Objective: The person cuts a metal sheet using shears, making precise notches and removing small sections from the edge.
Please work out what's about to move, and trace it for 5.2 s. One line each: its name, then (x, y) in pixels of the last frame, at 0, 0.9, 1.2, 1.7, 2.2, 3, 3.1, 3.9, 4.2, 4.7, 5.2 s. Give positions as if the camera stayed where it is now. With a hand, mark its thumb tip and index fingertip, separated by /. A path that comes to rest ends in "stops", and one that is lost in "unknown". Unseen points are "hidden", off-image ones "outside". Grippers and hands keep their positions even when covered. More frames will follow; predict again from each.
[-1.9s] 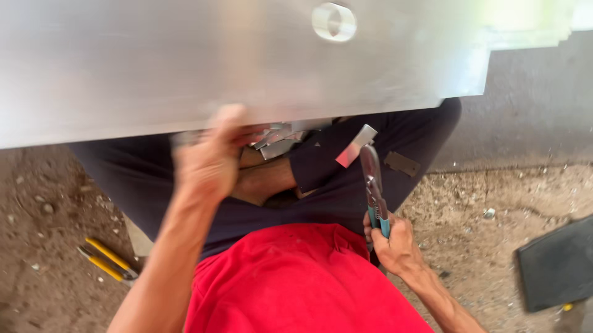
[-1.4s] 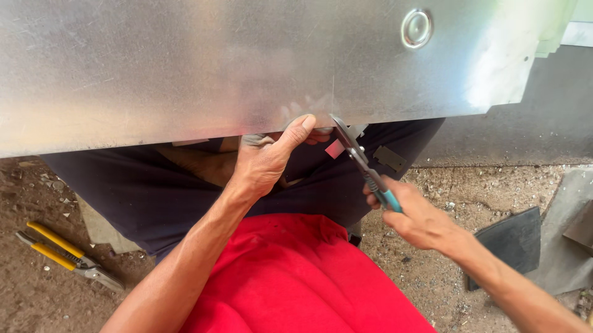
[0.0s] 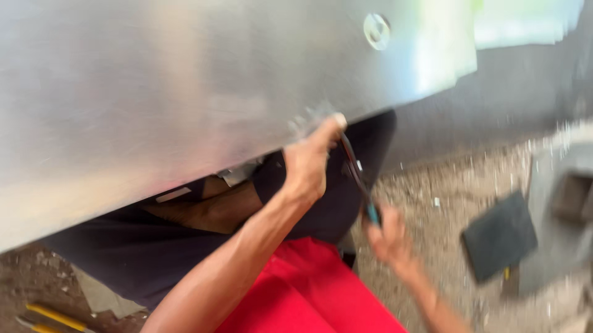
large metal sheet: (204, 88) (130, 75) (36, 128) outside (76, 141) (80, 149) (83, 154) (62, 128) (73, 125) (170, 88) (147, 71)
teal-handled shears: (359, 180) (316, 182) (234, 201) (177, 192) (241, 182) (302, 142) (308, 151) (307, 222) stops
small dark metal marking gauge: (377, 154) (377, 154) (377, 154) (377, 154) (377, 154) (377, 154) (377, 154) (377, 154) (359, 149) (354, 137) (345, 125)
left hand: (339, 118)/(338, 118) (105, 177)/(139, 175) (101, 163)/(110, 152) (38, 210)/(63, 196) (169, 169)/(172, 160) (224, 123)/(226, 122) (235, 112)/(239, 113) outside outside (220, 186)/(233, 194) (256, 180)/(258, 173)
right hand: (368, 220)/(369, 216) (329, 225)/(320, 223) (271, 238)/(256, 217) (225, 219)/(222, 208) (266, 236)/(252, 216) (343, 174)/(344, 161) (345, 185)/(349, 168) (213, 168)/(188, 140) (332, 160)/(334, 143) (343, 155)/(351, 139) (326, 174)/(309, 171)

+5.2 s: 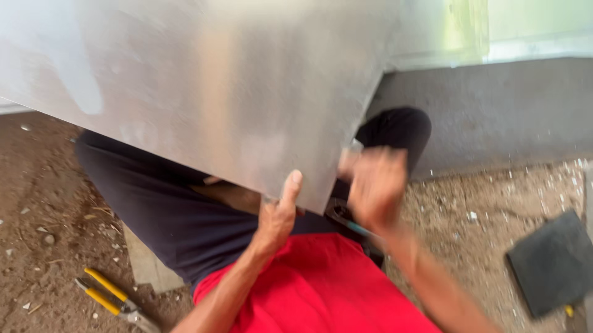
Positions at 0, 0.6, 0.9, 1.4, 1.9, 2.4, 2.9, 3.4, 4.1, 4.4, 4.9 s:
large metal sheet: (218, 83) (218, 87) (216, 89) (234, 63) (252, 67) (250, 71) (249, 66) (277, 50) (300, 71) (300, 76) (267, 59)
teal-handled shears: (345, 218) (345, 218) (345, 218) (345, 218) (345, 218) (345, 218) (345, 218) (352, 221) (391, 179) (394, 182) (350, 203)
small dark metal marking gauge: (376, 136) (367, 120) (356, 137) (398, 197) (402, 187) (387, 181) (380, 193) (371, 162) stops
left hand: (296, 176)/(296, 174) (288, 181)/(295, 188) (290, 181)/(293, 197) (328, 159)/(332, 165) (305, 140)/(306, 146) (308, 141)/(307, 150) (293, 142)/(292, 150) (327, 135)/(327, 139) (375, 142)/(375, 143) (375, 147)/(375, 146) (336, 133)/(337, 135)
right hand: (359, 170)/(344, 166) (375, 127)/(368, 115) (355, 138)/(359, 134) (390, 193)/(404, 180) (405, 187)/(412, 180) (379, 176)/(383, 172) (379, 195)/(393, 183) (364, 257)/(365, 247) (374, 237)/(358, 207) (374, 237)/(362, 224) (354, 247)/(352, 243)

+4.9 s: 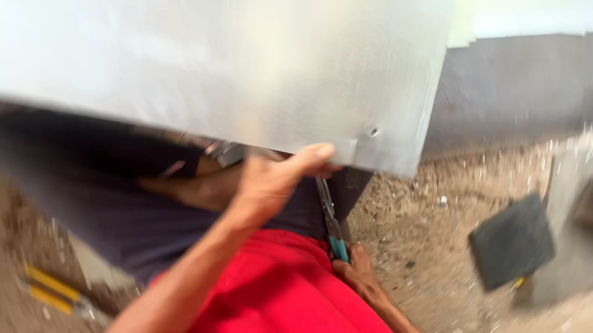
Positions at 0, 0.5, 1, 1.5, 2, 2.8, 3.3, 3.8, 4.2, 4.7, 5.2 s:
large metal sheet: (241, 69) (165, 62) (133, 78) (138, 70) (142, 62) (145, 41) outside outside (29, 80) (174, 77) (228, 75)
teal-handled shears: (331, 217) (220, 211) (167, 200) (154, 192) (144, 181) (286, 193) (105, 199) (50, 206) (86, 180) (300, 202) (338, 182)
left hand: (317, 152)/(318, 153) (173, 176)/(181, 172) (146, 174)/(161, 176) (152, 174)/(169, 183) (171, 175)/(186, 181) (193, 153)/(202, 158) (27, 204)/(38, 187) (2, 216)/(11, 195) outside/(21, 180) (281, 143)/(286, 144) (323, 139)/(328, 138)
right hand: (335, 259)/(333, 255) (295, 238)/(277, 217) (260, 225)/(252, 212) (251, 218)/(249, 211) (248, 209)/(251, 207) (331, 225)/(324, 223) (223, 202)/(210, 191) (178, 191)/(177, 183) (209, 174)/(213, 170) (300, 254)/(289, 220) (312, 232)/(304, 212)

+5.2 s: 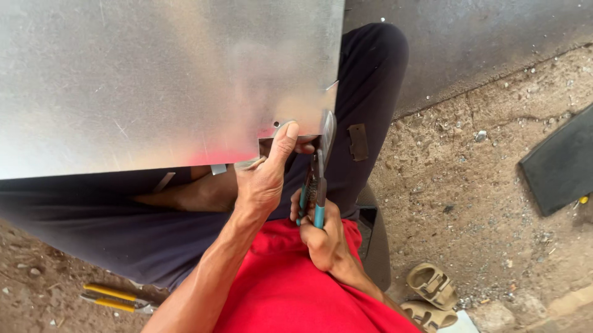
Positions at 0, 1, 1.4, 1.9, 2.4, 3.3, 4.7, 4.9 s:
large metal sheet: (167, 83) (50, 137) (55, 106) (39, 132) (46, 136) (38, 141) (59, 129) (59, 131)
teal-handled shears: (318, 174) (293, 194) (234, 155) (199, 141) (206, 130) (195, 157) (185, 197) (179, 196)
left hand: (293, 130)/(299, 126) (139, 208)/(126, 202) (134, 182)/(129, 176) (87, 191)/(104, 173) (89, 187)/(94, 175) (79, 197)/(86, 188) (88, 208)/(89, 199) (90, 206)/(92, 200)
right hand: (306, 225)/(295, 205) (318, 222)/(317, 217) (278, 182)/(263, 170) (239, 162)/(232, 149) (244, 158)/(246, 147) (235, 180)/(227, 167) (222, 233)/(210, 215) (219, 225)/(210, 214)

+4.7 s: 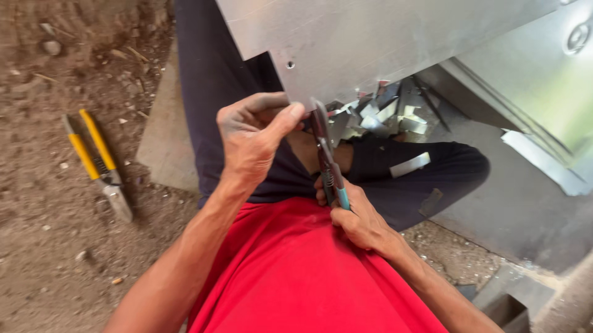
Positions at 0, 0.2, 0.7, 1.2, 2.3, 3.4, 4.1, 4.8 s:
large metal sheet: (371, 42) (367, 43) (371, 46) (347, 36) outside outside (420, 44) outside
teal-handled shears: (328, 159) (327, 155) (400, 222) (391, 228) (428, 238) stops
left hand: (294, 109)/(294, 100) (298, 110)/(295, 103) (417, 102)/(397, 102) (374, 129)/(364, 127) (530, 250)/(530, 236) outside (387, 18)/(357, 33) (277, 36)/(260, 72)
right hand: (337, 212)/(322, 186) (336, 204)/(325, 185) (405, 256)/(401, 256) (406, 246)/(410, 233) (331, 172)/(325, 157) (406, 117)/(379, 130) (342, 264)/(340, 257) (500, 175)/(490, 180)

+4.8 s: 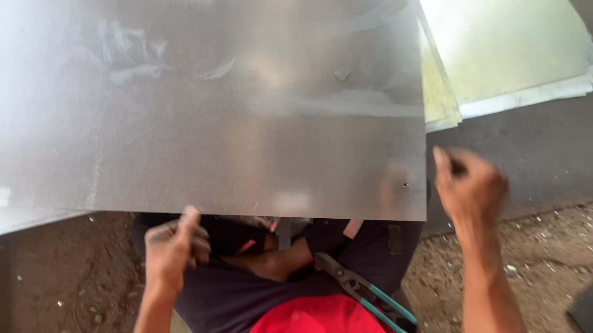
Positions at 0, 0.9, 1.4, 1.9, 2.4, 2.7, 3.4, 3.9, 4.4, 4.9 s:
large metal sheet: (232, 111) (276, 119) (291, 126) (303, 129) (314, 122) (315, 126) (308, 131) (307, 135) (294, 143) (255, 182)
teal-handled shears: (361, 290) (361, 290) (361, 290) (361, 290) (361, 290) (361, 290) (361, 290) (361, 290) (361, 290) (375, 288)
small dark metal marking gauge: (395, 240) (399, 224) (433, 155) (419, 140) (421, 244) (437, 211) (466, 207) (369, 214) (403, 211) (403, 211)
left hand: (196, 211)/(203, 231) (349, 200)/(388, 158) (353, 197)/(388, 168) (342, 196)/(386, 169) (341, 182)/(395, 160) (333, 189)/(387, 161) (347, 184)/(391, 158) (353, 189)/(393, 160) (389, 211)/(383, 210) (259, 238)/(256, 223)
right hand: (431, 156)/(436, 162) (390, 231)/(404, 220) (432, 161)/(433, 156) (437, 149)/(426, 148) (414, 238)/(421, 233) (435, 208)/(441, 200) (477, 206)/(463, 193) (399, 209)/(403, 204) (406, 267)/(409, 248) (418, 304)/(413, 299)

